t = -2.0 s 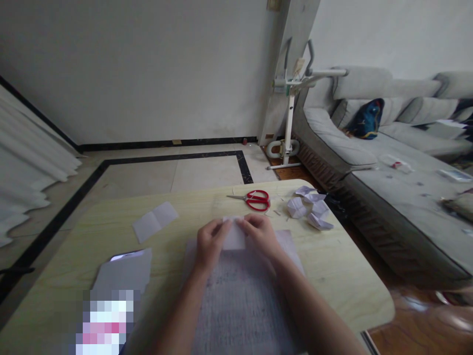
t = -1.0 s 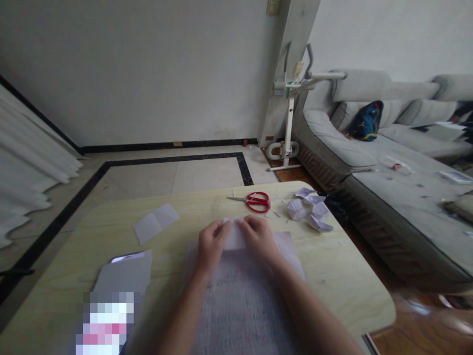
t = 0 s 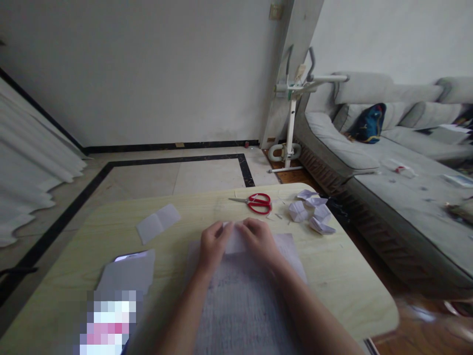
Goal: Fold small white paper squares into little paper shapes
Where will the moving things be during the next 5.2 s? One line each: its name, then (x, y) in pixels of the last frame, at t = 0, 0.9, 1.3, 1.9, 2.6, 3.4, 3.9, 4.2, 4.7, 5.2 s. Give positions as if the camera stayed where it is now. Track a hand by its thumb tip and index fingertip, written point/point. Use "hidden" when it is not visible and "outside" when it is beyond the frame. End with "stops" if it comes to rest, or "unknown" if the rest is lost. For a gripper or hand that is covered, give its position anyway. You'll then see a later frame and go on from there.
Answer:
small white folded paper: (235, 239) (235, 237) (240, 231) (243, 230) (245, 229) (246, 227) (241, 237) (240, 243) (238, 244) (241, 234)
left hand: (233, 225)/(232, 235) (232, 224)/(234, 231) (223, 219)/(228, 224) (235, 228)/(234, 240) (238, 231)/(233, 249) (235, 230)/(231, 245) (233, 226)/(230, 231) (229, 229)/(225, 240) (228, 227)/(224, 241) (234, 229)/(228, 242)
right hand: (239, 224)/(243, 237) (241, 223)/(240, 229) (246, 219)/(246, 225) (248, 217)/(250, 225) (250, 215)/(252, 223) (252, 214)/(254, 222) (244, 220)/(247, 228) (241, 224)/(243, 231) (239, 225)/(243, 232) (244, 219)/(248, 225)

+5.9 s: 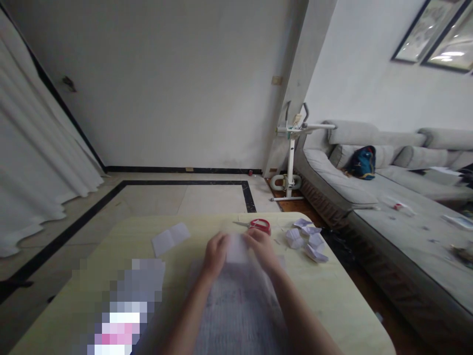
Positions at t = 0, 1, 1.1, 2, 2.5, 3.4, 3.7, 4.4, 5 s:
small white folded paper: (237, 248) (239, 235) (239, 235) (237, 243) (235, 247) (236, 253) (236, 252) (236, 250) (235, 246)
right hand: (243, 235)/(244, 242) (244, 237)/(241, 244) (245, 238)/(240, 238) (247, 238)/(246, 243) (243, 241)/(246, 250) (240, 242)/(240, 248) (242, 239)/(240, 247) (243, 243)/(241, 243) (243, 242)/(232, 238)

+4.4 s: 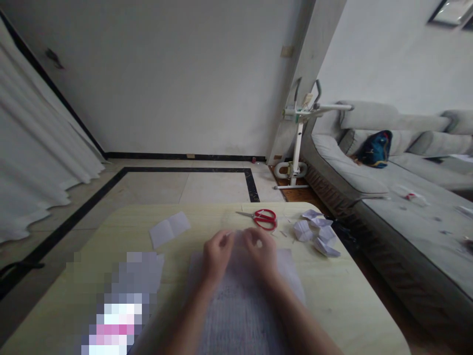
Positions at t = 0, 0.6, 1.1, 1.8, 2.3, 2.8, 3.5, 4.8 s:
right hand: (247, 236)/(244, 235) (247, 235)/(235, 230) (242, 236)/(239, 229) (243, 233)/(242, 236) (243, 233)/(241, 236) (242, 234)/(241, 237) (242, 233)/(244, 237) (238, 238)/(238, 245)

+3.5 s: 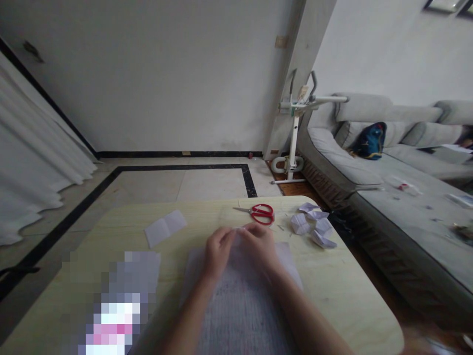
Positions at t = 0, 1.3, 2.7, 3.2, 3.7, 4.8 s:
right hand: (240, 229)/(242, 233) (235, 234)/(236, 242) (242, 230)/(239, 234) stops

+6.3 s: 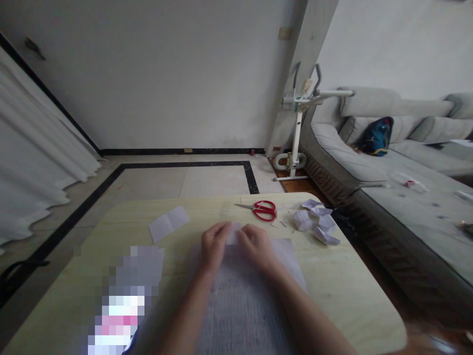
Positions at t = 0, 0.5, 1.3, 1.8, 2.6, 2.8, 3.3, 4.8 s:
small white folded paper: (234, 234) (234, 233) (235, 233) (244, 229) (240, 226) stops
left hand: (232, 225)/(234, 228) (230, 224)/(232, 227) (232, 225)/(231, 229) (238, 229)/(237, 237) (234, 224)/(237, 232) (233, 225)/(237, 221) (233, 224)/(236, 230) (241, 229)/(242, 234)
right hand: (240, 232)/(241, 242) (237, 233)/(240, 244) (240, 232)/(242, 241) (250, 222)/(252, 231) (245, 224)/(243, 226) (248, 223)/(244, 219) (245, 226)/(244, 230) unknown

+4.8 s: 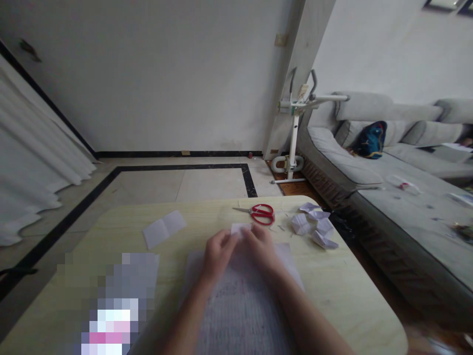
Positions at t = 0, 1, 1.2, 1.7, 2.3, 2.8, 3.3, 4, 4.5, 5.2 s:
small white folded paper: (239, 231) (234, 230) (236, 227) (238, 229) (241, 235) (235, 239) (236, 234) (224, 230) (230, 228) (226, 231)
red-handled scissors: (256, 212) (256, 212) (256, 212) (256, 212) (256, 212) (256, 212) (256, 212) (255, 213) (260, 214) (273, 229)
left hand: (238, 234)/(239, 239) (232, 230)/(231, 241) (234, 230)/(234, 243) (236, 233)/(234, 246) (238, 235)/(239, 242) (232, 232)/(233, 242) (232, 230)/(235, 230) (234, 230)/(233, 234) (232, 230)/(234, 231) (229, 230)/(231, 229)

